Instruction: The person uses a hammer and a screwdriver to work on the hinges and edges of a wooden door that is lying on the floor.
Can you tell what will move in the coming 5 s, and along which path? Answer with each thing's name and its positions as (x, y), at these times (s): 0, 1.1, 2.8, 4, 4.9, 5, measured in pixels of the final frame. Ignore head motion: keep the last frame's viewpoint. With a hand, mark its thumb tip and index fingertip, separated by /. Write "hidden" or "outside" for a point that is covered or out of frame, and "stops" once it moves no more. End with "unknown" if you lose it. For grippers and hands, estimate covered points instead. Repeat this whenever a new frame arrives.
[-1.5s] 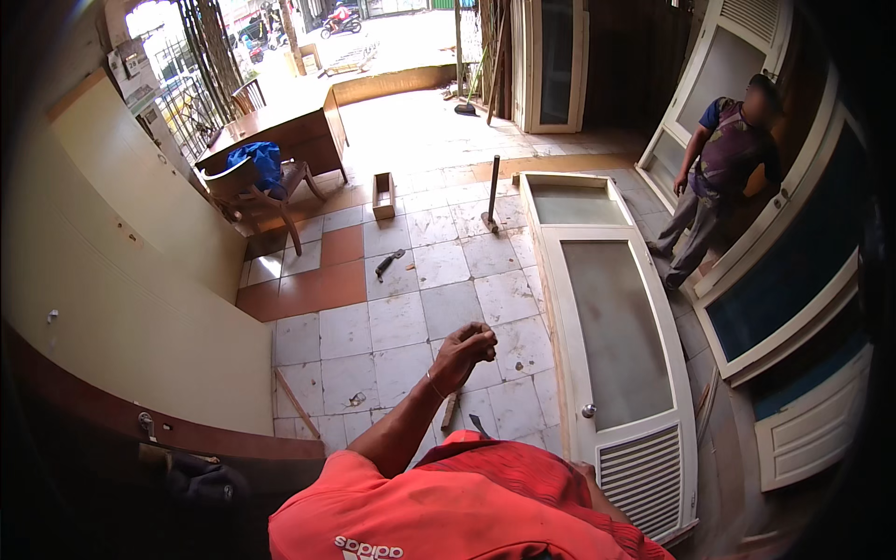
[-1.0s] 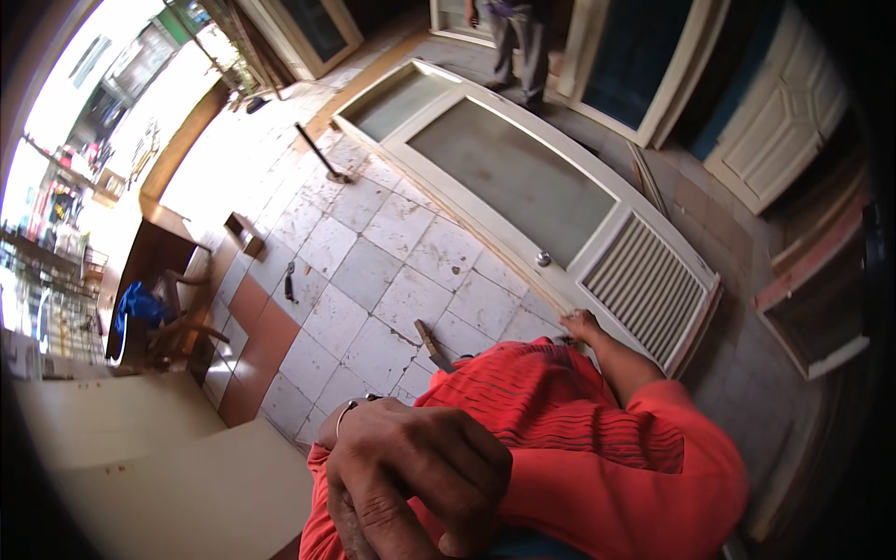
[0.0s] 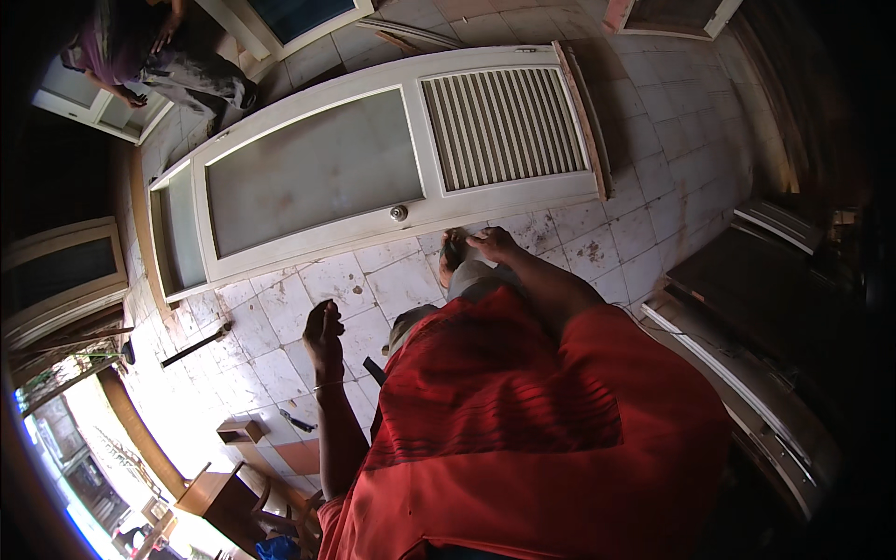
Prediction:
left hand: (330, 310)/(334, 306) (369, 215)/(367, 215) (447, 469)/(449, 463) (412, 419)/(409, 415) (505, 242)/(495, 247) (518, 225)/(506, 229)
right hand: (468, 245)/(475, 239) (436, 397)/(425, 404) (404, 382)/(405, 363) (548, 341)/(552, 341) (657, 299)/(656, 305) (662, 301)/(660, 306)

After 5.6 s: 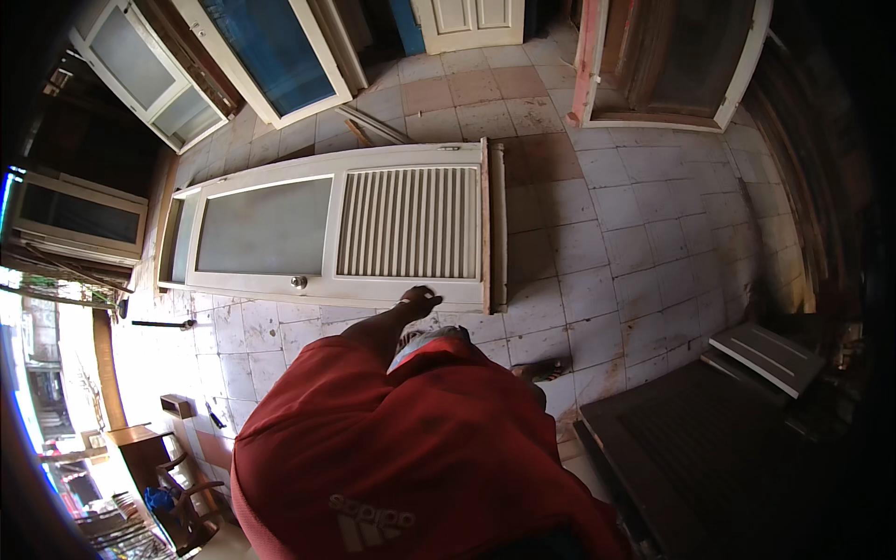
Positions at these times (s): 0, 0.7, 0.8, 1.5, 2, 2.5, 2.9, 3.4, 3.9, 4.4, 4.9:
left hand: (441, 304)/(432, 301) (565, 280)/(562, 281) (563, 276)/(561, 279) (707, 147)/(700, 148) (698, 165)/(694, 167) (741, 120)/(735, 119) (751, 111)/(747, 110) (748, 107)/(746, 110) (741, 60)/(740, 62) (728, 52)/(727, 54) (703, 23)/(702, 25)
right hand: (561, 422)/(554, 426) (701, 282)/(696, 286) (708, 285)/(703, 291) (731, 299)/(725, 303) (782, 191)/(779, 196) (778, 222)/(775, 222) (783, 194)/(780, 194) (784, 125)/(783, 127) (777, 121)/(778, 125) (744, 58)/(744, 63) (712, 12)/(711, 14)

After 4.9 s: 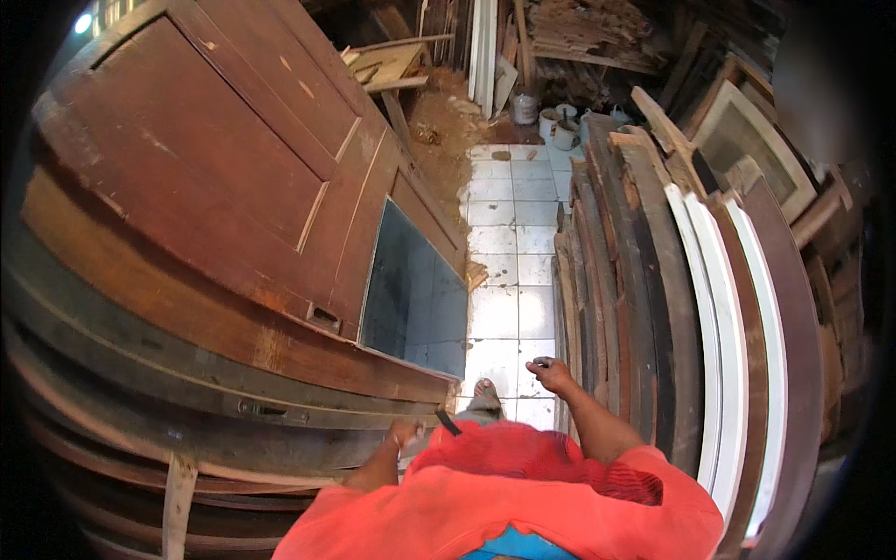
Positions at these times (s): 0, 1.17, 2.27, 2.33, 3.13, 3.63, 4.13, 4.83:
claw hammer with wooden handle: hidden (362, 78) (362, 78) (361, 80) (368, 81) (394, 143) (436, 244) hidden
left hand: (420, 423)/(422, 425) (450, 226)/(452, 225) (459, 154)/(461, 157) (465, 147)/(467, 151) (531, 145)/(533, 148) (519, 180)/(520, 191) (550, 244)/(549, 245) (609, 495)/(580, 511)
right hand: (527, 364)/(535, 360) (475, 131)/(475, 138) (377, 81)/(375, 80) (372, 83)/(367, 78) (377, 88)/(380, 90) (446, 144)/(443, 142) (442, 246)/(435, 238) (448, 442)/(439, 430)

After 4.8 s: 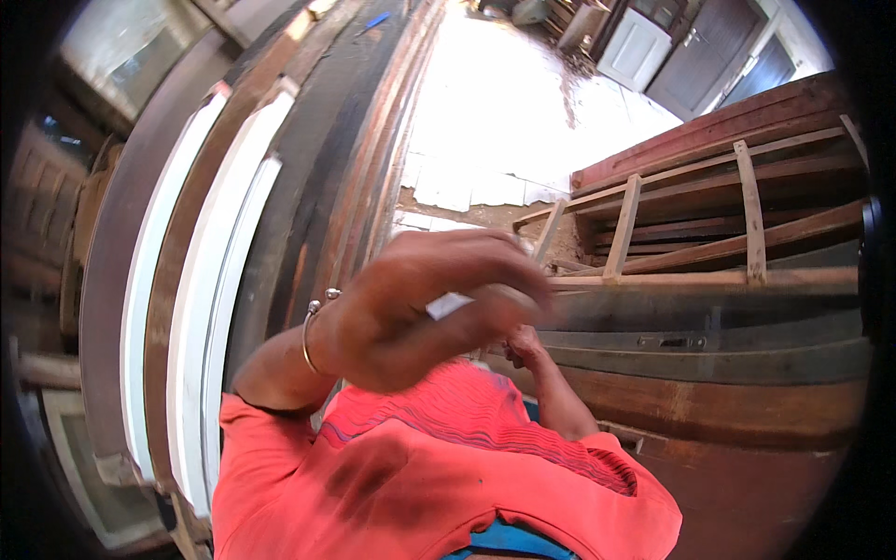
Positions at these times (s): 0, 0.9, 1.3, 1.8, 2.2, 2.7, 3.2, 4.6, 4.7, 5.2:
claw hammer with wooden handle: hidden (564, 121) (569, 151) (570, 133) (637, 108) (648, 133) hidden (726, 195) (731, 206) (728, 221)
left hand: (501, 328)/(531, 309) outside (461, 34)/(465, 38) (516, 37)/(513, 40) (563, 44)/(560, 47) (603, 63)/(599, 64) (674, 87)/(672, 88) (744, 156)/(741, 156) (740, 163)/(737, 163) (732, 190)/(729, 190)
right hand: (497, 324)/(504, 336) (551, 128)/(554, 138) (558, 156)/(561, 165) (558, 140)/(559, 151) (626, 112)/(627, 119) (639, 132)/(634, 137) (663, 136)/(658, 140) (719, 194)/(717, 192) (724, 204)/(722, 201) (723, 224)/(721, 221)

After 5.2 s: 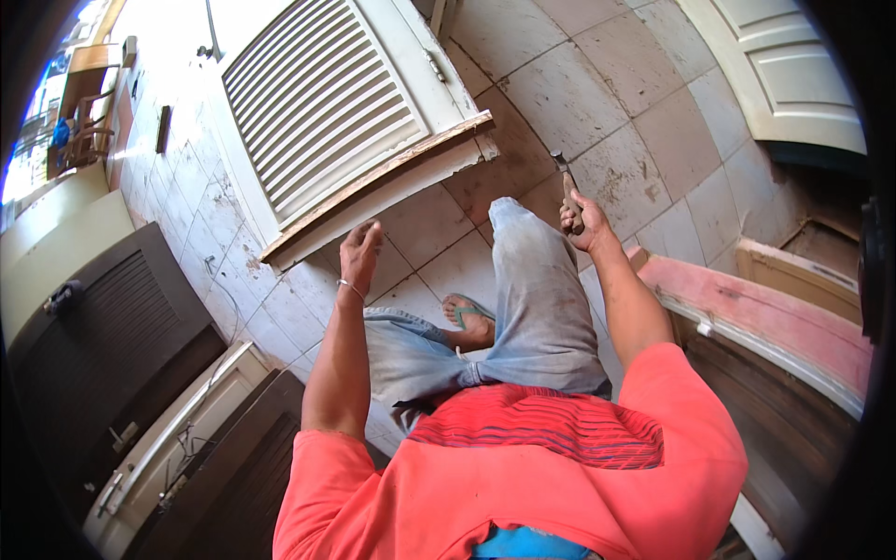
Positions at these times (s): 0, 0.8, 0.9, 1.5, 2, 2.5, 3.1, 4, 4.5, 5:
claw hammer with wooden handle: (568, 188) (539, 158) (565, 187) (527, 178) (520, 161) (511, 141) (508, 158) (584, 220) (598, 203) (544, 133)
left hand: (378, 226)/(380, 226) (368, 232)/(369, 227) (359, 241)/(361, 235) (321, 265)/(324, 257) (295, 295)/(296, 287) (284, 302)/(285, 292) (272, 327)/(272, 319) (273, 336)/(274, 328) (274, 315)/(278, 311) (274, 284)/(279, 278)
right hand: (569, 188)/(566, 198) (541, 177)/(534, 179) (547, 180)/(541, 183) (525, 180)/(532, 183) (531, 176)/(537, 181) (518, 167)/(525, 169) (516, 175)/(524, 178) (563, 207)/(566, 213) (581, 199)/(586, 209) (545, 159)/(545, 158)

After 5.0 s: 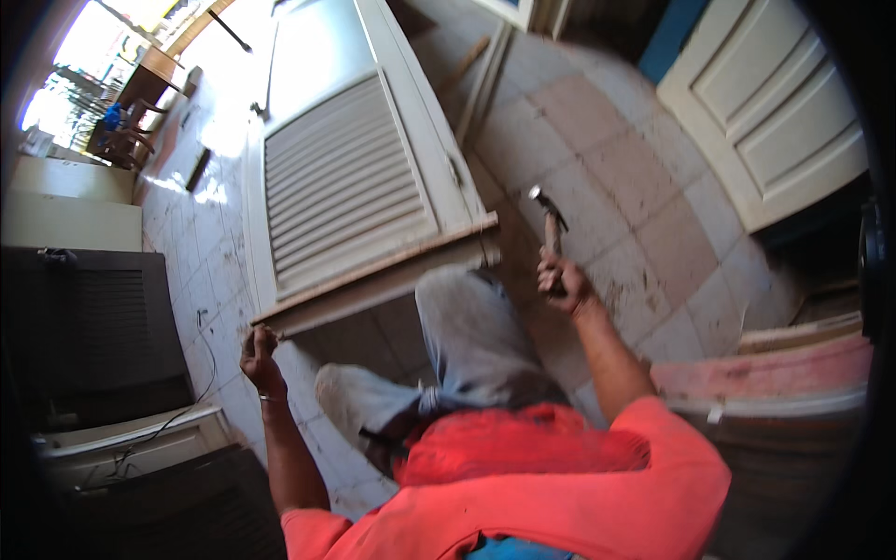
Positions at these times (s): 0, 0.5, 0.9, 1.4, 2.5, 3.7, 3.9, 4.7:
claw hammer with wooden handle: (550, 234) (519, 259) (542, 294) (588, 310) (573, 302) (575, 309) (592, 323) hidden
left hand: (258, 336)/(264, 333) (249, 344)/(253, 339) (238, 369)/(241, 365) (233, 401)/(235, 397) (251, 393)/(251, 388) (380, 305)/(364, 290) (449, 278)/(435, 246) (493, 238)/(486, 216)
right hand: (549, 260)/(550, 260) (522, 278)/(530, 284) (537, 282)/(543, 289) (560, 290)/(566, 295) (543, 283)/(550, 287) (564, 329)/(569, 331) (581, 334)/(588, 318) (576, 283)/(587, 277)

